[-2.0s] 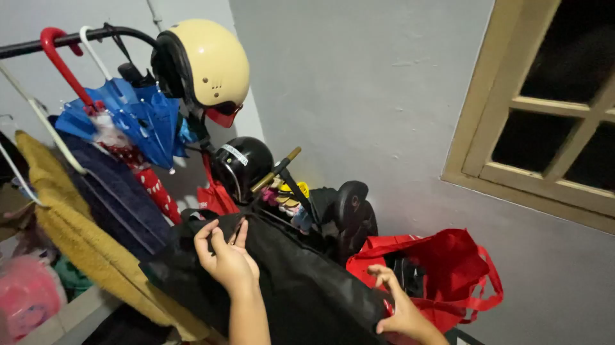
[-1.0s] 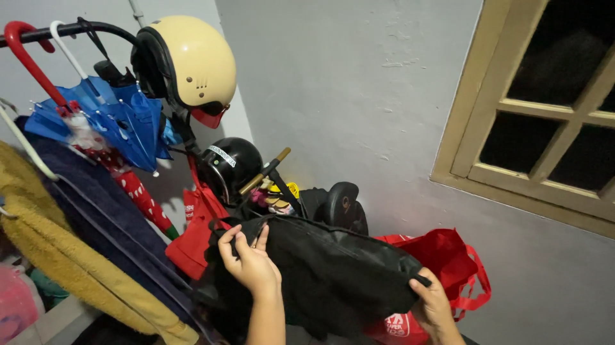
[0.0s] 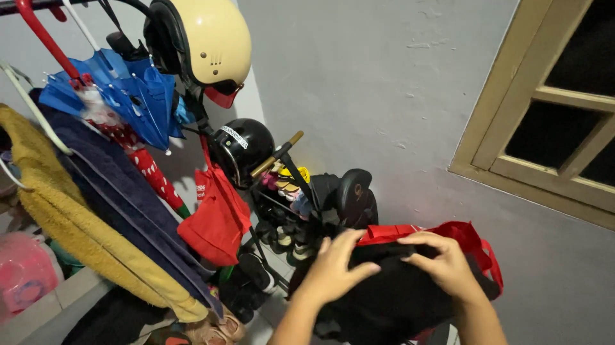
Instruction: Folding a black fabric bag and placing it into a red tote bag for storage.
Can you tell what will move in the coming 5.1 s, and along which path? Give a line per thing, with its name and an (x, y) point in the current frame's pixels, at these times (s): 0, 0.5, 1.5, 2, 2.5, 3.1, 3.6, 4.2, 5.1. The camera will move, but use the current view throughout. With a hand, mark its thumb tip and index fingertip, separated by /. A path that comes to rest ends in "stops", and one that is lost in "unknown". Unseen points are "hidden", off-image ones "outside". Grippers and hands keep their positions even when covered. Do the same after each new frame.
black fabric bag: (389, 292) (383, 288) (372, 289) (373, 286) (382, 273) (383, 188) (361, 247) (363, 265) (368, 277)
left hand: (375, 266)/(362, 232) (346, 253)/(344, 231) (294, 269)/(298, 258) (286, 237)/(284, 225) (318, 232)/(309, 207) (295, 228)/(297, 212) (317, 290)/(320, 268) (322, 274)/(324, 283) (305, 251)/(309, 252)
right hand: (409, 260)/(401, 242) (431, 297)/(427, 269) (445, 280)/(440, 268) (458, 240)/(458, 235) (461, 211)/(470, 201) (486, 213)/(484, 216) (416, 279)/(412, 281) (417, 278)/(416, 290) (428, 271)/(422, 266)

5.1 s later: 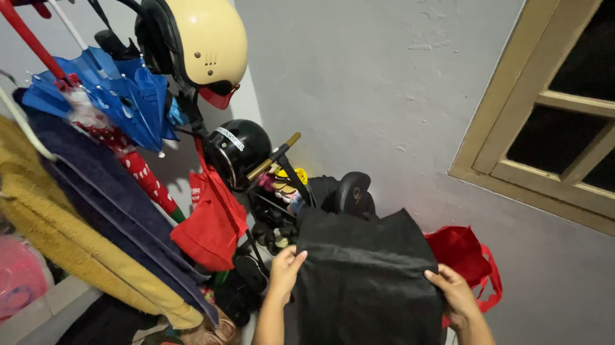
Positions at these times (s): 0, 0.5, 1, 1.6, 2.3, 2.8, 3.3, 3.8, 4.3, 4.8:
black fabric bag: (367, 278) (373, 285) (370, 284) (362, 284) (366, 290) (383, 286) (382, 264) (370, 274) (372, 266) (368, 264)
left hand: (304, 252)/(308, 253) (314, 279)/(316, 243) (304, 242)/(302, 235) (278, 234)/(280, 234) (289, 255)/(294, 243) (309, 281)/(309, 260) (319, 288)/(311, 245) (310, 287)/(302, 252) (301, 266)/(290, 245) (304, 268)/(306, 257)
right hand: (427, 271)/(421, 267) (429, 287)/(426, 252) (443, 253)/(444, 245) (436, 272)/(425, 255) (434, 266)/(423, 250) (444, 270)/(437, 264) (440, 272)/(447, 259) (427, 282)/(453, 234) (431, 269)/(459, 250) (422, 263)/(442, 247)

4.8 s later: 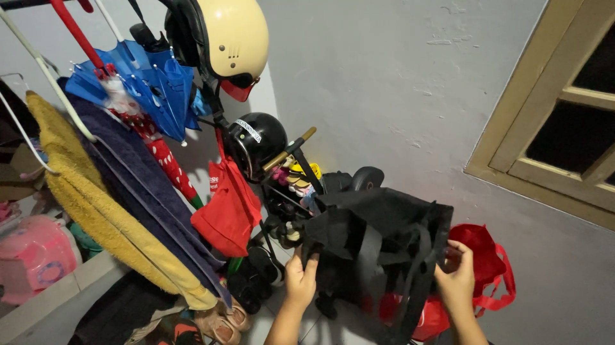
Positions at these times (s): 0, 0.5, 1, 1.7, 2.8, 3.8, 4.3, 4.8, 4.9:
black fabric bag: (377, 254) (370, 267) (375, 267) (383, 271) (362, 288) (389, 258) (388, 281) (396, 278) (394, 280)
left hand: (315, 254)/(317, 244) (308, 250)/(308, 248) (320, 258)/(297, 252) (324, 256)/(318, 253) (308, 257)/(310, 252) (301, 251)/(310, 232) (312, 241)/(301, 238) (331, 261)/(320, 251) (325, 255)/(314, 246)
right hand: (430, 256)/(451, 241) (448, 253)/(454, 250) (435, 248)/(439, 237) (461, 259)/(464, 244) (446, 312)/(402, 294) (474, 237)/(465, 244) (462, 246)/(475, 245) stops

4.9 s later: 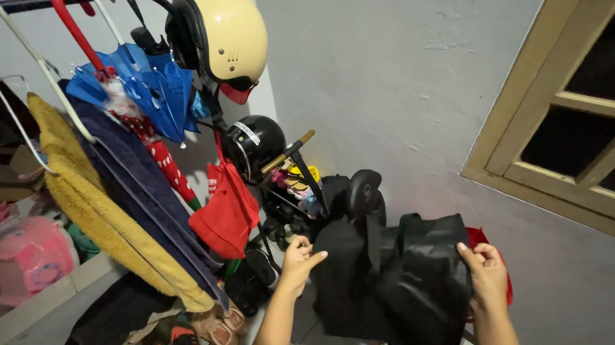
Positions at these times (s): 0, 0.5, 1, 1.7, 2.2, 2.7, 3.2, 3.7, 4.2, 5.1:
black fabric bag: (394, 280) (367, 275) (389, 281) (384, 283) (383, 279) (379, 277) (376, 277) (377, 280) (388, 284) (387, 264)
left hand: (326, 255)/(314, 246) (304, 230)/(295, 228) (319, 253)/(325, 244) (317, 235)/(305, 221) (323, 242)/(328, 236) (314, 238)/(315, 228) (310, 237)/(306, 227) (313, 239)/(307, 228) (318, 247)/(310, 236) (326, 251)/(321, 225)
right hand: (464, 245)/(476, 249) (432, 270)/(425, 264) (462, 240)/(456, 239) (451, 255)/(458, 253) (462, 252)/(464, 259) (443, 264)/(441, 255) (441, 268)/(445, 243) (442, 270)/(444, 246) (463, 263)/(470, 264) (453, 267)/(458, 246)

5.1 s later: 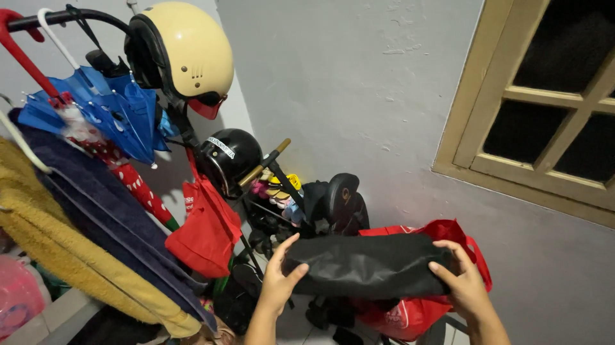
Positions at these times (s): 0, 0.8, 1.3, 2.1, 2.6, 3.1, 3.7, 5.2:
black fabric bag: (367, 268) (364, 266) (359, 261) (364, 263) (365, 267) (369, 269) (366, 285) (381, 251)
left hand: (304, 262)/(299, 236) (295, 263)/(291, 253) (290, 257)/(286, 247) (299, 280)/(280, 226) (291, 271)/(289, 254) (298, 281)/(295, 260) (289, 257)/(287, 253) (300, 212)/(300, 195)
right hand: (432, 265)/(436, 243) (437, 257)/(438, 247) (428, 268)/(442, 249) (440, 268)/(438, 263) (446, 268)/(440, 260) (452, 266)/(446, 254) (453, 259)/(450, 254) (468, 188)/(472, 178)

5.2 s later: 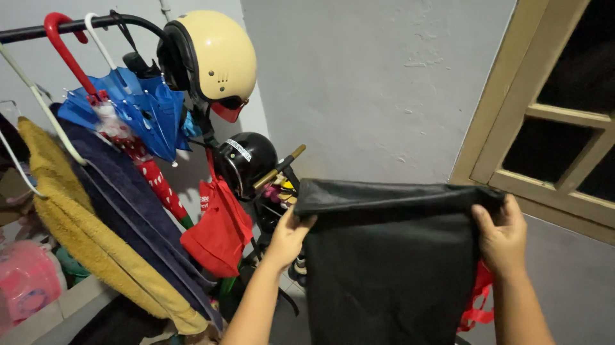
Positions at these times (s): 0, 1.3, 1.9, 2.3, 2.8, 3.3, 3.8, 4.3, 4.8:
black fabric bag: (392, 264) (382, 288) (379, 293) (386, 292) (370, 271) (368, 261) (371, 278) (396, 259) (389, 293)
left hand: (315, 220)/(316, 203) (312, 254)/(317, 223) (306, 248)/(312, 233) (296, 240)/(312, 241) (303, 216)/(304, 195) (304, 238)/(311, 229) (312, 267)/(313, 225) (305, 243)/(314, 238) (301, 230)/(308, 233)
right hand: (482, 207)/(487, 198) (458, 267)/(455, 245) (460, 264)/(450, 253) (468, 259)/(461, 252) (444, 276)/(445, 247) (453, 243)/(438, 246) (441, 266)/(434, 246) (468, 261)/(461, 257) (464, 242)/(463, 232)

